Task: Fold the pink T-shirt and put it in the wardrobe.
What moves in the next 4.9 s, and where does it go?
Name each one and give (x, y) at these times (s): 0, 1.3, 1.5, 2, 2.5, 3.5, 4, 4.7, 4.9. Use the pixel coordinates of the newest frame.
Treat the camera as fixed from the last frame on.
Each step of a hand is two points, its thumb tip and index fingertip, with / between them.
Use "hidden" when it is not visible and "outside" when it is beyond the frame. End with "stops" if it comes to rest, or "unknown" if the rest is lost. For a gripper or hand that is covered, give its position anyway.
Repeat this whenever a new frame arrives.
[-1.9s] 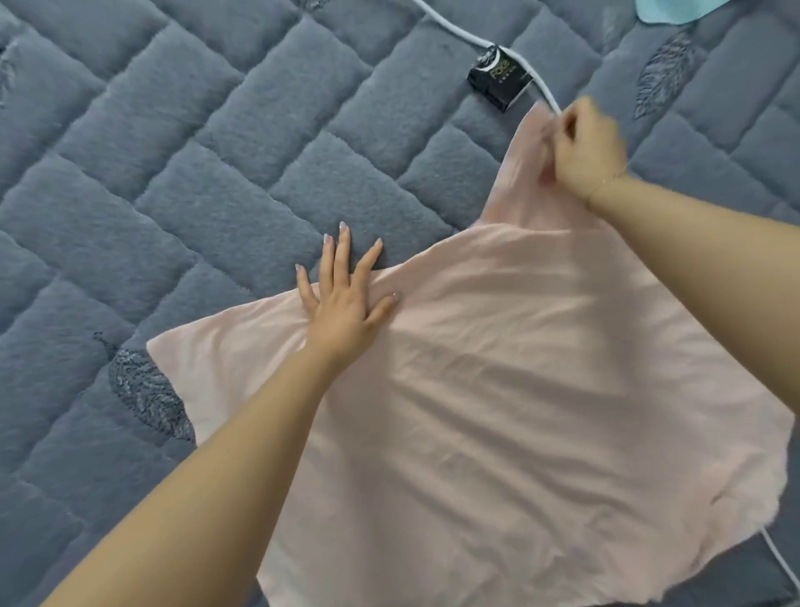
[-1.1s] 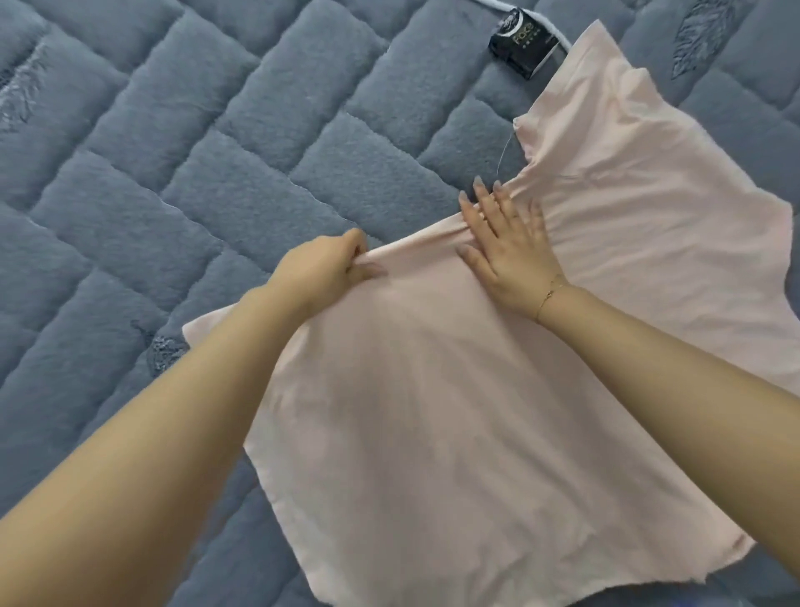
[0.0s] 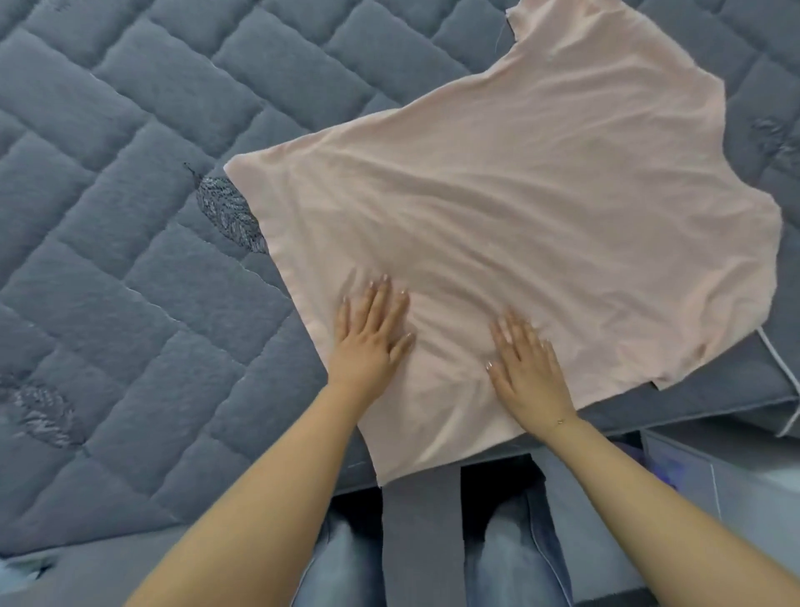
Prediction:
pink T-shirt: (512, 232) (553, 264) (552, 265) (557, 273) (551, 268) (529, 202) (516, 200) (508, 210) (512, 204)
left hand: (409, 330)/(403, 286) (512, 409)/(522, 415) (500, 412)/(501, 408) (463, 419)/(472, 419) (455, 437)/(441, 433) (385, 351)/(337, 362) (371, 399)/(375, 402) (374, 398)/(359, 410) (365, 410)/(352, 418)
right hand: (490, 359)/(499, 314) (729, 404)/(743, 407) (738, 358)/(723, 354) (769, 354)/outside (742, 364)/(740, 360) (680, 190)/(668, 184) (511, 337)/(511, 345) (511, 345)/(510, 347) (513, 351)/(514, 353)

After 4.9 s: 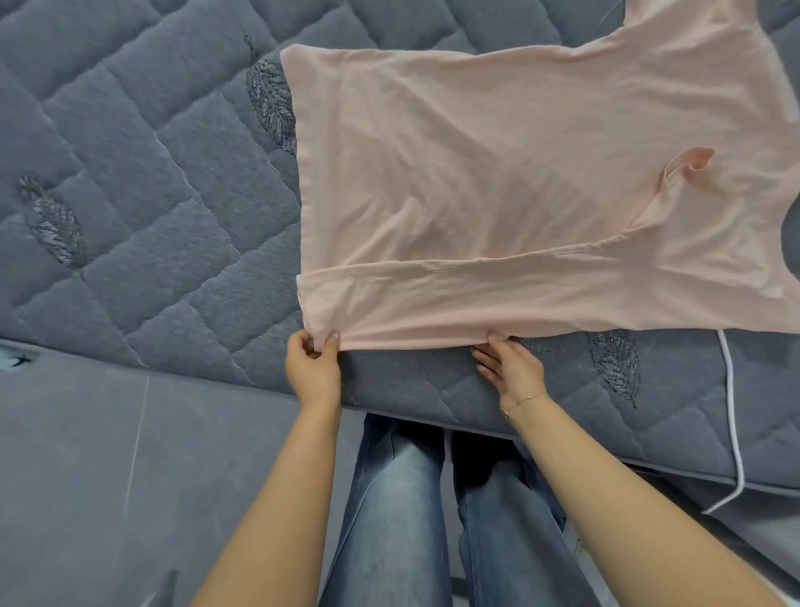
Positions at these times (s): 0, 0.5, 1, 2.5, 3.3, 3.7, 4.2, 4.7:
pink T-shirt: (544, 194) (572, 191) (593, 187) (599, 170) (548, 191) (553, 232) (561, 229) (550, 233)
left hand: (333, 334)/(318, 336) (555, 284)/(543, 255) (596, 249)/(597, 245) (594, 223)/(602, 212) (396, 90)/(402, 83) (368, 248)/(374, 221) (494, 219)/(497, 207) (635, 185)/(634, 194)
right hand: (487, 335)/(487, 337) (691, 314)/(690, 301) (792, 270)/(790, 267) (718, 228)/(711, 227) (619, 90)/(612, 76) (619, 239)/(610, 228) (674, 180)/(665, 163) (665, 97)/(665, 101)

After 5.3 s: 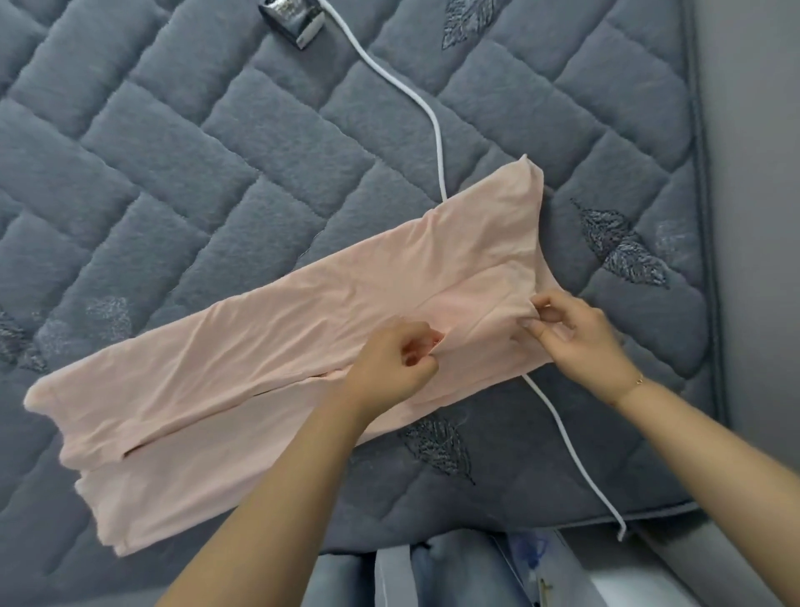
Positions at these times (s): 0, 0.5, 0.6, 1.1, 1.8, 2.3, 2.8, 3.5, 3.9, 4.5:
pink T-shirt: (312, 357) (359, 339) (367, 336) (427, 323) (419, 337) (167, 438) (157, 431) (149, 450) (136, 456) (142, 440)
left hand: (429, 360)/(422, 361) (409, 249)/(393, 236) (428, 241)/(416, 216) (503, 165)/(494, 184) (524, 180)/(516, 183) (100, 357)/(121, 354) outside/(6, 409) (103, 559)/(101, 577) (67, 559)/(78, 554) (115, 548)/(144, 545)
right hand: (523, 328)/(523, 319) (508, 247)/(506, 223) (552, 271)/(551, 249) (586, 343)/(594, 341) (572, 339)/(585, 333) (225, 542)/(206, 542) (93, 587)/(80, 578) (64, 400)/(65, 384) (26, 385)/(42, 378) (42, 403)/(78, 370)

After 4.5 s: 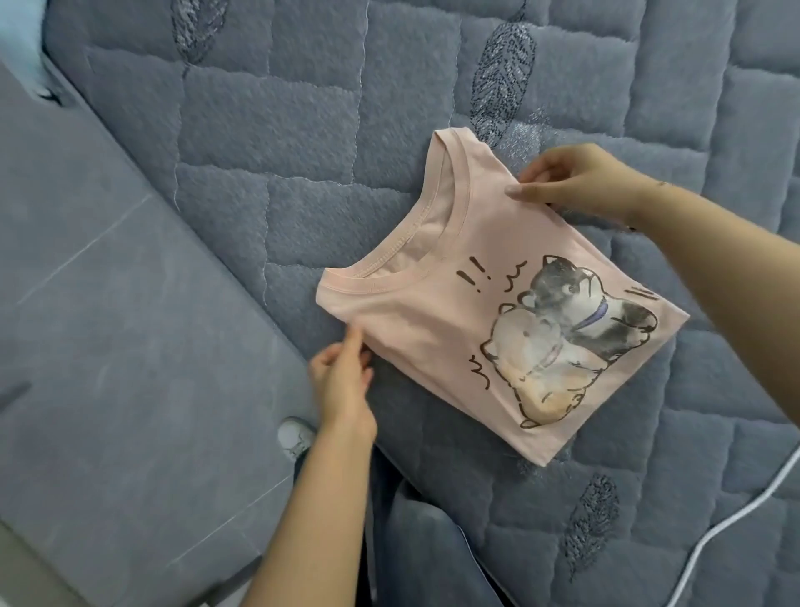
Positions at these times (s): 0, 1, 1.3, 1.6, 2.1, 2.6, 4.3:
pink T-shirt: (500, 300) outside hidden hidden hidden hidden hidden
left hand: (357, 321)/(357, 337) outside unknown
right hand: (505, 193)/(515, 191) (44, 82)/(31, 78) unknown

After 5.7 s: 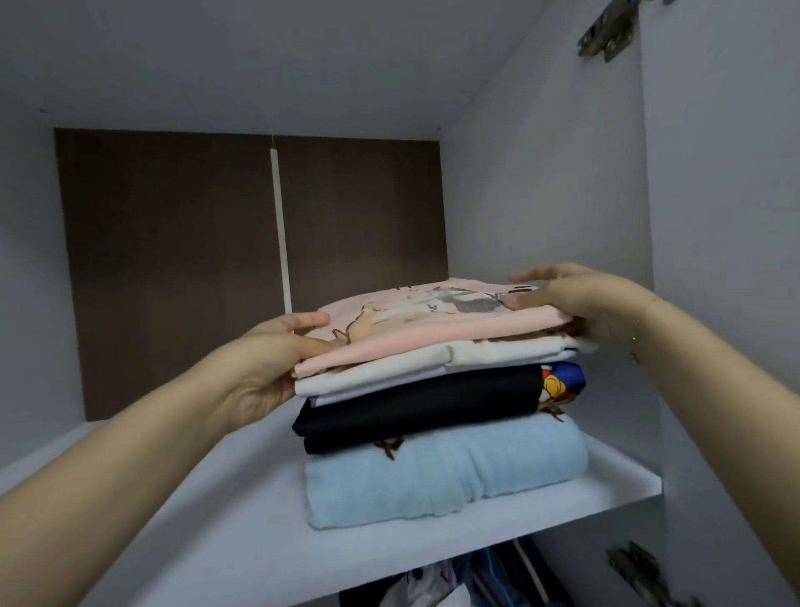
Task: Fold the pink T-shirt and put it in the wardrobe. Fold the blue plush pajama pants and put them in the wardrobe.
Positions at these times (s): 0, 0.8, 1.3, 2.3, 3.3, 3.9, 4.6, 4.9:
pink T-shirt: (431, 322) (414, 334) (405, 328) hidden hidden hidden hidden hidden
left hand: (344, 358)/(342, 326) (411, 323)/(385, 340) (378, 310)/(385, 320) unknown
right hand: (501, 303)/(502, 286) (428, 316)/(460, 328) (479, 317)/(489, 327) unknown

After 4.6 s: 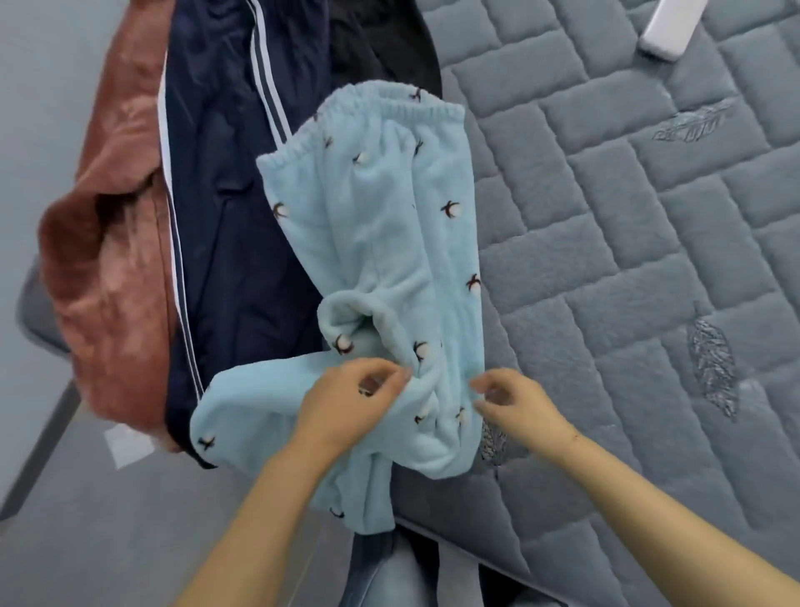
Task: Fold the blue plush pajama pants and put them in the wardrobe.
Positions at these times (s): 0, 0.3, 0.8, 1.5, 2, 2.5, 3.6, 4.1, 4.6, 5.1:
light blue plush pajama pants: (375, 307) (377, 303) (447, 322) (588, 423) (571, 409) outside outside outside outside outside
left hand: (408, 368)/(409, 376) (318, 227)/(303, 232) (414, 252)/(405, 255) (637, 352)/(603, 335) (604, 341)/(597, 336) outside outside outside outside (735, 508)/(725, 480)
right hand: (478, 404)/(471, 389) (463, 257)/(482, 248) (572, 364)/(564, 380) (689, 427)/(679, 404) (659, 372)/(661, 379) outside outside outside outside outside

